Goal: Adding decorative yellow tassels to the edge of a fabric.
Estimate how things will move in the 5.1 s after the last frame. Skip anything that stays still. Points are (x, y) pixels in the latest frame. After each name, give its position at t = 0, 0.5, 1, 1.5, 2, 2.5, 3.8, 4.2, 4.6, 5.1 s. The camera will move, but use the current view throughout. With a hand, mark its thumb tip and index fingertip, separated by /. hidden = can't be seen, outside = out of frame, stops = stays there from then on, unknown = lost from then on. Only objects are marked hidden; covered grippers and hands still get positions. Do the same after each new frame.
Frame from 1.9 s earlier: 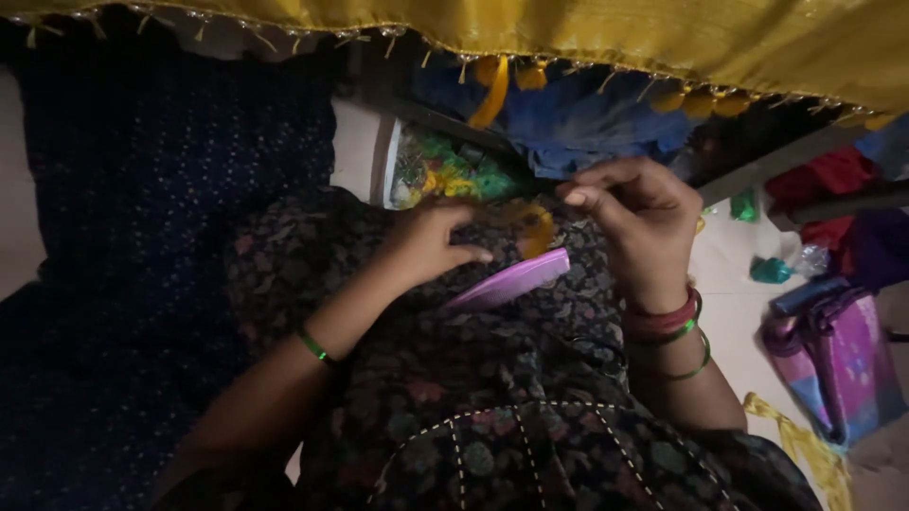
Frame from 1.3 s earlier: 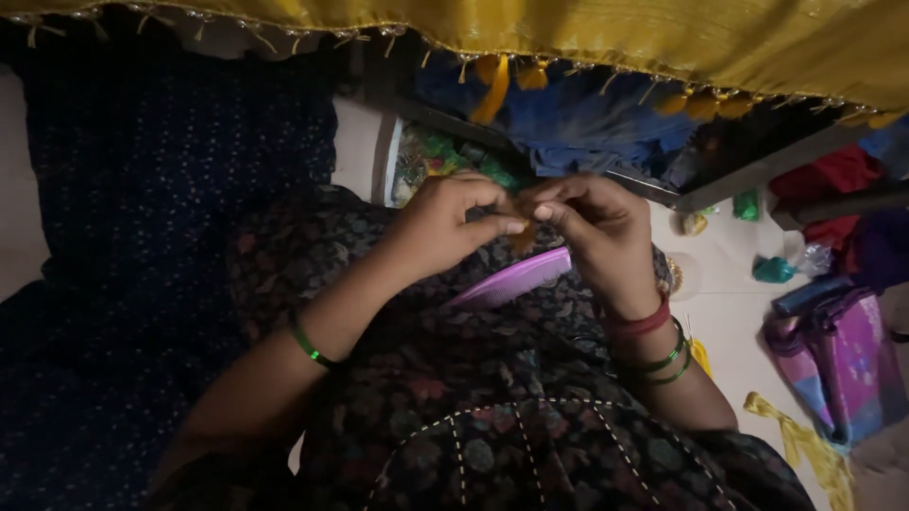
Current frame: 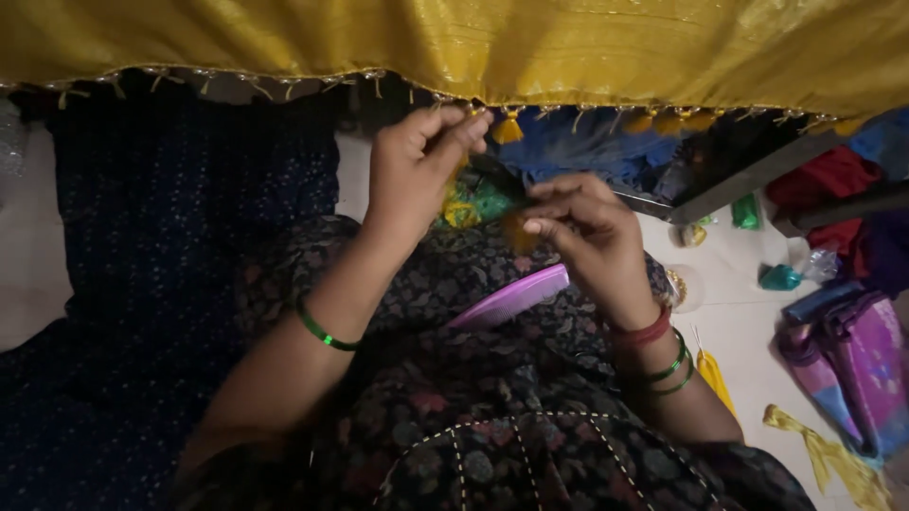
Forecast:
yellow tassel thread bundle: (490, 199) (479, 169) (482, 159) (486, 162) (478, 156) (484, 161) (509, 136) (492, 170) (479, 143) (444, 123)
thin metal needle: hidden hidden hidden (513, 147) hidden hidden (587, 123) hidden hidden hidden
left hand: (480, 125)/(483, 120) (488, 148)/(492, 146) (477, 171)/(490, 178) (483, 175)/(480, 163) (477, 172)/(487, 179) (482, 178)/(487, 176) (481, 181)/(483, 194) (468, 163)/(475, 159) (460, 151)/(462, 159) (365, 152)/(347, 99)
right hand: (529, 226)/(530, 215) (511, 152)/(501, 131) (511, 170)/(520, 151) (516, 169)/(523, 176) (526, 232)/(517, 208) (495, 160)/(529, 146) (622, 115)/(639, 91) (482, 329)/(460, 339) (669, 240)/(668, 228) (706, 260)/(719, 253)

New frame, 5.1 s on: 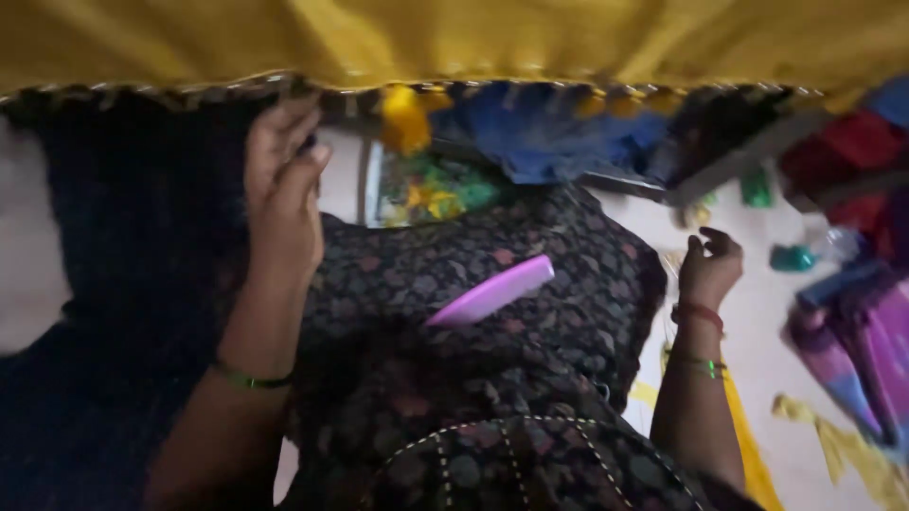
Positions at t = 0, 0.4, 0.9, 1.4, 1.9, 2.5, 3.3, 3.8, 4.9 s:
yellow tassel thread bundle: (403, 119) (424, 122) (459, 131) (441, 161) (473, 128) (476, 143) (441, 152) (446, 133) (447, 139)
pink plastic comb: (494, 292) (494, 292) (494, 292) (494, 292) (494, 292) (494, 292) (543, 198) (588, 144) (554, 170)
left hand: (322, 154)/(301, 101) (398, 97)/(411, 83) (445, 128)/(438, 135) (440, 135)/(461, 135) (411, 129)/(415, 107) (480, 124)/(500, 131) (450, 107)/(468, 120) (451, 100)/(465, 113) (448, 102)/(462, 110)
right hand: (689, 239)/(702, 232) (468, 151)/(483, 125) (462, 148)/(469, 140) (444, 200)/(459, 192) (477, 125)/(459, 162) (473, 156)/(458, 161) (515, 214)/(481, 190) (498, 168)/(470, 187) (499, 164)/(477, 139)

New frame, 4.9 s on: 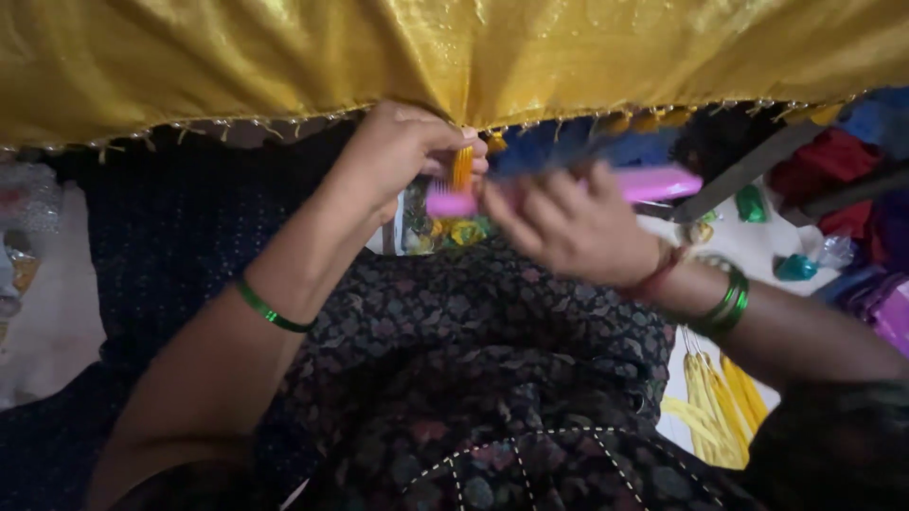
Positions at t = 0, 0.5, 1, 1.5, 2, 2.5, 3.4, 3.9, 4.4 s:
yellow tassel thread bundle: (462, 168) (470, 171) (482, 175) (486, 181) (484, 181) (466, 190) (471, 198) hidden hidden
pink plastic comb: (562, 192) (493, 328) stops
left hand: (462, 134)/(475, 140) (475, 193)/(479, 190) (456, 166)/(460, 165) (489, 208)/(488, 207) (477, 168)/(493, 170) (471, 165)/(473, 162) (450, 160)/(471, 167) (464, 167)/(485, 174) (452, 180)/(467, 169)
right hand: (511, 188)/(490, 166) (495, 288)/(494, 279) (469, 187)/(486, 191) (498, 147)/(476, 165) (484, 203)/(491, 195) outside (628, 234)/(615, 236) (469, 259)/(446, 214) (463, 253)/(414, 182)

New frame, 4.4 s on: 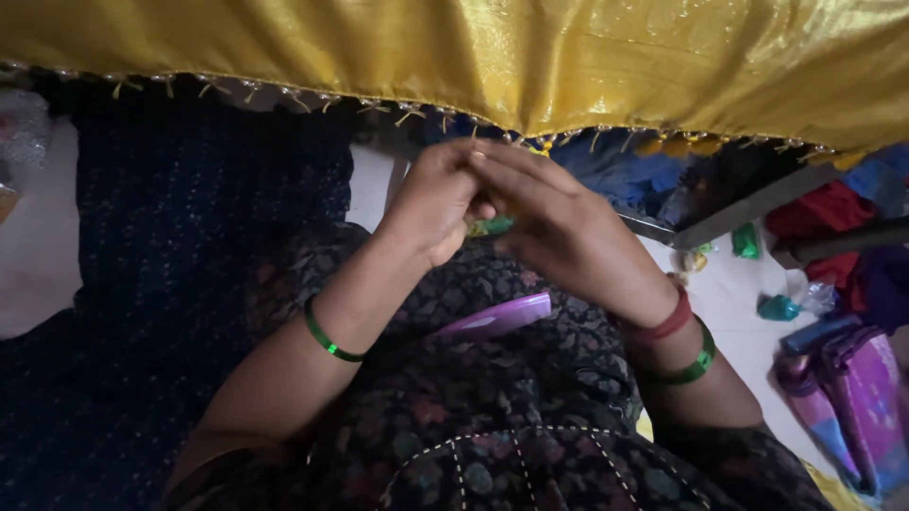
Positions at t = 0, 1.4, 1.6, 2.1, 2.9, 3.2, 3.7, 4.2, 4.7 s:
yellow tassel thread bundle: hidden (496, 205) (489, 203) (489, 188) (489, 164) (486, 166) (480, 169) (488, 168) (496, 168)
left hand: (495, 168)/(512, 160) (522, 177)/(523, 181) (515, 174)/(520, 172) (489, 151)/(489, 134) (493, 170)/(491, 159) (474, 146)/(482, 146) (484, 165)/(486, 156) (471, 148)/(466, 146) (494, 169)/(493, 157)
right hand: (504, 243)/(475, 161) (582, 174)/(562, 158) (541, 150)/(538, 137) (486, 114)/(477, 101) (557, 210)/(535, 197) (487, 126)/(482, 101) (523, 163)/(526, 149) (487, 109)/(481, 100) (519, 154)/(526, 153)

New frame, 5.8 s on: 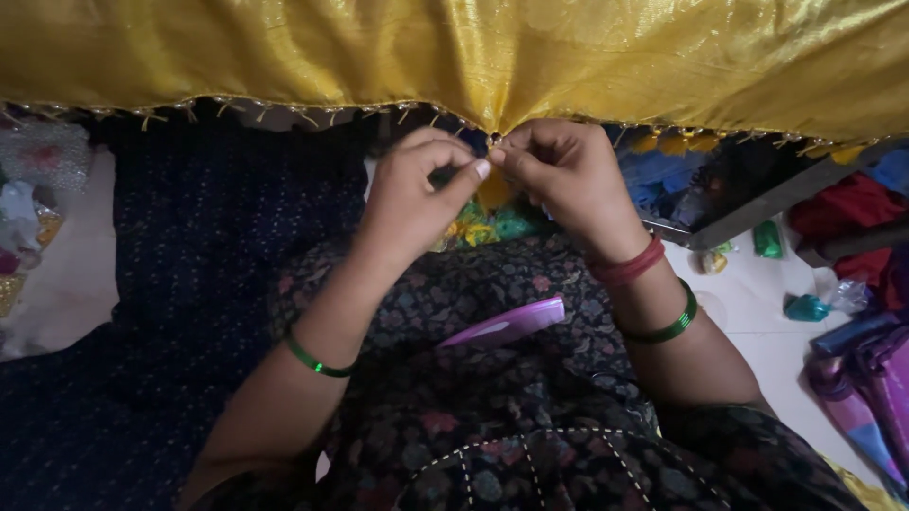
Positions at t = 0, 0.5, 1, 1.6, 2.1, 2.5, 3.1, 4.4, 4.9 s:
yellow tassel thread bundle: (491, 182) (484, 179) (481, 178) (480, 177) (488, 159) (481, 161) hidden (491, 181) (491, 181)
left hand: (482, 166)/(474, 171) (449, 125)/(455, 143) (437, 146)/(420, 147) (462, 163)/(460, 153) (483, 175)/(473, 167) (490, 179)/(489, 170) (483, 171)/(482, 172) (468, 149)/(482, 123) (468, 140)/(454, 143)
right hand: (498, 154)/(497, 158) (498, 156)/(496, 162) (494, 154)/(494, 161) (492, 154)/(493, 161) (495, 152)/(503, 145) (520, 193)/(511, 179) (497, 182)/(486, 154) (515, 168)/(514, 167) (530, 172)/(499, 154)

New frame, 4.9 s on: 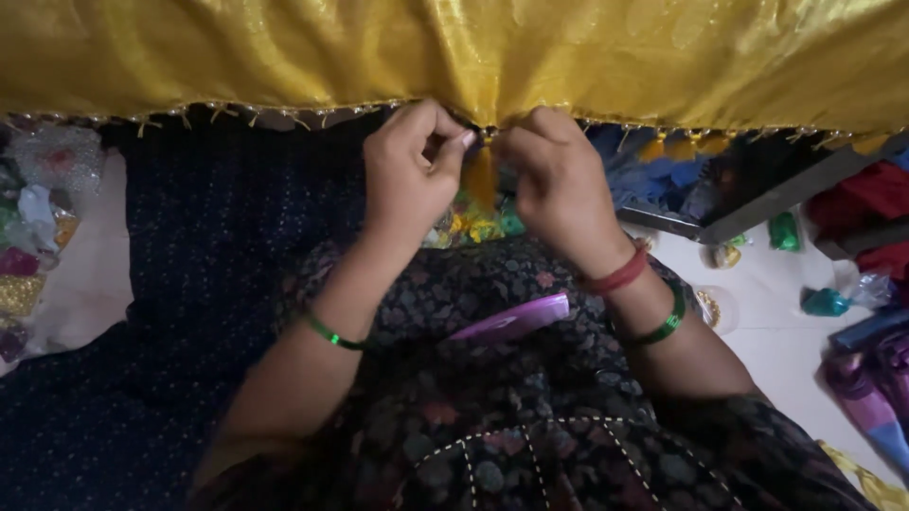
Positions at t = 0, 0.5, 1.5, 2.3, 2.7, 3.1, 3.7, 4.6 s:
yellow tassel thread bundle: (481, 176) (485, 142) (470, 190) (483, 161) (471, 151) (467, 134) (461, 127) (462, 153)
black-handled scissors: hidden hidden hidden hidden hidden hidden (616, 293) (631, 216)
left hand: (465, 134)/(450, 137) (496, 161)/(496, 147) (496, 157)/(489, 151) (465, 170)/(458, 169) (460, 173)/(458, 175) (466, 157)/(456, 153) (436, 139)/(426, 146) (466, 138)/(474, 140)
right hand: (528, 164)/(496, 147) (526, 161)/(522, 149) (515, 156)/(507, 136) (519, 168)/(524, 166) (549, 299)/(545, 280) (622, 424)/(603, 391) (637, 367)/(651, 362) (652, 287)/(671, 244)

